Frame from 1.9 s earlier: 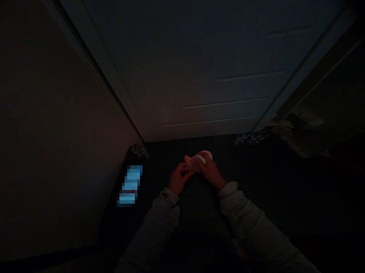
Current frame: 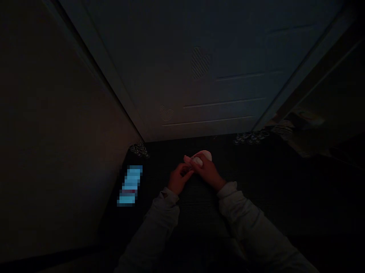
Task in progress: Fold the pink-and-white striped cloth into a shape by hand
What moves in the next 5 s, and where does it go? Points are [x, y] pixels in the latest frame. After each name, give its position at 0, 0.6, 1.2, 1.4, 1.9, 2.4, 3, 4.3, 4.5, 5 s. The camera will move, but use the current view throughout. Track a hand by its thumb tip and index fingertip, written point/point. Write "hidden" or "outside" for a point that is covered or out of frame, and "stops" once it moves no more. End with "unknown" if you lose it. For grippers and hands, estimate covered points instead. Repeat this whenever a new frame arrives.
right hand: [193, 162]/[193, 159] [193, 162]/[194, 160] [196, 159]/[195, 158] [192, 163]/[193, 160] [199, 158]/[195, 159] [197, 159]/[194, 160] [196, 160]/[194, 160] [198, 159]/[195, 158] stops

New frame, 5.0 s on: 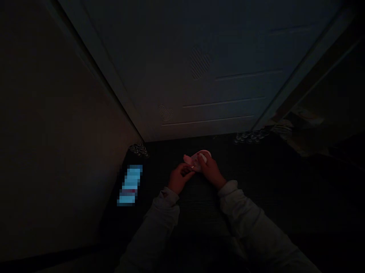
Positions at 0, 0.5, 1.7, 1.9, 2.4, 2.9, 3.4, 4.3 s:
right hand: [199, 156]/[197, 156] [195, 159]/[195, 156] [199, 157]/[197, 155] [193, 162]/[195, 156] [201, 155]/[197, 155] [193, 162]/[194, 156] [198, 157]/[197, 155] [194, 161]/[195, 155]

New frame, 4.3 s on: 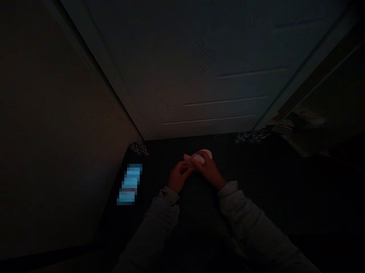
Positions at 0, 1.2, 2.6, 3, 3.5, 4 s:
right hand: [194, 160]/[196, 154] [201, 155]/[198, 154] [200, 156]/[197, 154] [196, 159]/[195, 154] [194, 160]/[196, 153] [199, 156]/[197, 154]

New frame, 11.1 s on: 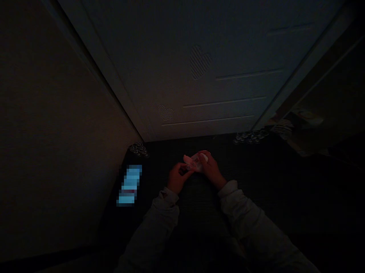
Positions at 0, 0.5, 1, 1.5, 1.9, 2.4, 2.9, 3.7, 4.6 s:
small metal clip: hidden [187, 165] [191, 166] [190, 161] [185, 158] hidden hidden hidden hidden
left hand: [194, 171]/[189, 167] [187, 168]/[185, 166] [188, 167]/[185, 167] [187, 160]/[184, 161] [184, 161]/[183, 161] [190, 165]/[187, 164] [186, 164]/[187, 161] [191, 169]/[190, 166] [184, 161]/[184, 165]
right hand: [201, 155]/[198, 154] [209, 150]/[201, 154] [215, 147]/[207, 149] [204, 152]/[203, 150] [191, 163]/[190, 155] [188, 170]/[186, 164] [191, 171]/[188, 164] [199, 164]/[193, 157] [198, 162]/[197, 153]

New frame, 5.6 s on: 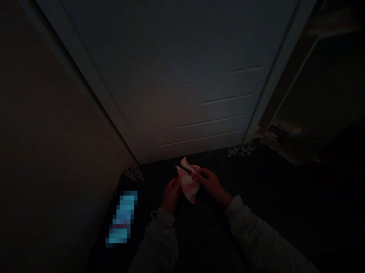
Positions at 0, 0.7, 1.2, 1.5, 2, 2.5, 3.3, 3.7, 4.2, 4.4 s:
pink-and-white striped cloth: [189, 180] [192, 172] [197, 172] stops
left hand: [180, 178]/[182, 181] [183, 179]/[184, 185] [184, 184]/[185, 187] [184, 187]/[185, 188] [182, 181]/[181, 177] [182, 178]/[180, 172] stops
right hand: [196, 173]/[195, 175] [196, 177]/[193, 171] [189, 184]/[189, 177] [187, 185]/[189, 181] [190, 179]/[192, 182] [189, 176]/[190, 174] [190, 176]/[191, 177] [189, 177]/[192, 178] [189, 177]/[192, 176] [190, 176]/[192, 175]

